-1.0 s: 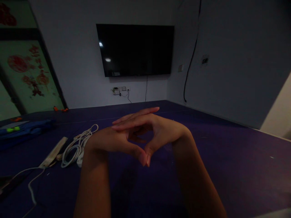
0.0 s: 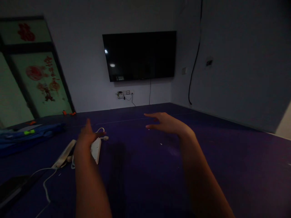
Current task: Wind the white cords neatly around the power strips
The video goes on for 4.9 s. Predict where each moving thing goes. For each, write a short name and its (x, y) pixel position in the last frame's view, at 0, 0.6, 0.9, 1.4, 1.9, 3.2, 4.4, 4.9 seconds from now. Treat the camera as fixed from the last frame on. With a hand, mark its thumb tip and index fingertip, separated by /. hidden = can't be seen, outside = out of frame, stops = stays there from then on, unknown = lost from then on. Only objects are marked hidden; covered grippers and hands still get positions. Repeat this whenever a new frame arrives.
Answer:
white power strip with blue sockets and cord: (95, 151) (94, 152) (95, 152) (94, 149) (101, 125) (135, 118) (137, 141) (138, 149)
left hand: (107, 133)/(90, 121) (104, 147)/(93, 144) (99, 144)/(93, 145) (98, 142)/(91, 139) (103, 124)/(93, 117) (131, 112)/(133, 112) (141, 138)/(138, 136) (141, 147)/(139, 142)
right hand: (146, 128)/(142, 114) (151, 126)/(148, 117) (152, 125)/(150, 116) (154, 124)/(152, 116) (153, 125)/(151, 116) (145, 119)/(145, 112) (177, 106)/(174, 102) (172, 106)/(169, 102)

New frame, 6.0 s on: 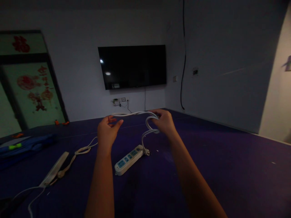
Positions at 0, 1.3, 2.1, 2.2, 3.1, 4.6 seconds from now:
left hand: (123, 121)/(114, 116) (127, 128)/(119, 118) (127, 129)/(124, 116) (127, 130)/(128, 122) (121, 131)/(120, 128) (123, 132)/(124, 130)
right hand: (151, 118)/(147, 114) (135, 128)/(133, 132) (136, 125)/(130, 123) (135, 126)/(129, 125) (134, 132)/(130, 128) (147, 131)/(144, 126)

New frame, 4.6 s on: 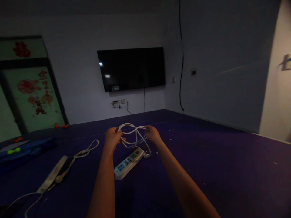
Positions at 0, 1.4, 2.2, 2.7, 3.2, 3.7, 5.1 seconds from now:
white power strip with blue sockets and cord: (129, 163) (130, 163) (132, 163) (133, 163) (131, 165) (132, 164) (94, 182)
left hand: (122, 135)/(123, 132) (126, 127)/(126, 126) (130, 128)/(131, 126) (139, 149)/(134, 141) (153, 157)/(150, 142) (153, 143)/(148, 131) (121, 130)/(122, 127)
right hand: (146, 133)/(143, 128) (145, 125)/(143, 129) (145, 128)/(142, 125) (151, 127)/(148, 124) (155, 129)/(154, 122) (143, 130)/(142, 124) (156, 135)/(157, 129)

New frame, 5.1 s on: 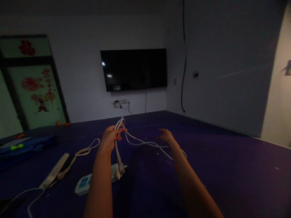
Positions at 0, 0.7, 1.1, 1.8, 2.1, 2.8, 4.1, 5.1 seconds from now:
white power strip with blue sockets and cord: (96, 180) (98, 180) (97, 179) (102, 171) (103, 172) (99, 176) (97, 177) (98, 181)
left hand: (124, 129)/(124, 126) (135, 127)/(139, 131) (124, 122)/(128, 127) (86, 125)/(91, 127) (92, 119)/(97, 123) (99, 117)/(103, 122) (101, 113)/(107, 119) (135, 126)/(128, 131)
right hand: (157, 136)/(158, 130) (133, 128)/(133, 132) (149, 121)/(147, 122) (190, 128)/(191, 127) (182, 132)/(183, 130) (172, 153)/(170, 149) (156, 142)/(155, 144) (138, 129)/(144, 133)

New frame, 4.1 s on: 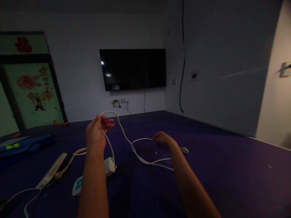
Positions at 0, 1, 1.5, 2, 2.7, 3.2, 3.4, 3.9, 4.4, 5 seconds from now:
white power strip with blue sockets and cord: (95, 176) (96, 181) (98, 179) stops
left hand: (100, 113)/(105, 119) (134, 125)/(127, 130) (137, 135)/(132, 133) (126, 134)/(123, 134) (127, 136)/(127, 138) (138, 139)/(134, 140) (149, 144)/(145, 142) (157, 159)/(155, 154) (136, 130)/(133, 137) (131, 124)/(130, 132)
right hand: (154, 142)/(153, 143) (137, 128)/(143, 132) (135, 125)/(142, 130) (148, 118)/(153, 124) (184, 108)/(182, 114) (167, 108)/(168, 107) (168, 109)/(171, 108) (175, 110)/(179, 111) (180, 116)/(180, 113) (158, 141)/(157, 141)

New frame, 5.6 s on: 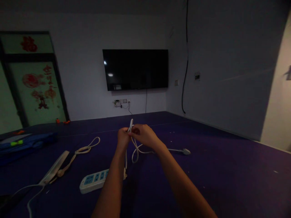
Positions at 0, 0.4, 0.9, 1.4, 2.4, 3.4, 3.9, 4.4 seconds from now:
white power strip with blue sockets and cord: (101, 178) (101, 179) (101, 178) (100, 174) (102, 176) (146, 166) (123, 130) (115, 126)
left hand: (136, 129)/(133, 135) (139, 131)/(135, 130) (145, 135)/(141, 132) (127, 122)/(126, 121) (132, 120)/(131, 118) (156, 172)/(155, 160) (129, 124)/(123, 121) (121, 116)/(116, 116)
right hand: (129, 133)/(131, 135) (154, 117)/(152, 124) (164, 114)/(166, 122) (177, 125)/(175, 124) (141, 129)/(137, 117) (189, 106)/(182, 109) (177, 115)/(175, 112) (147, 130)/(146, 124)

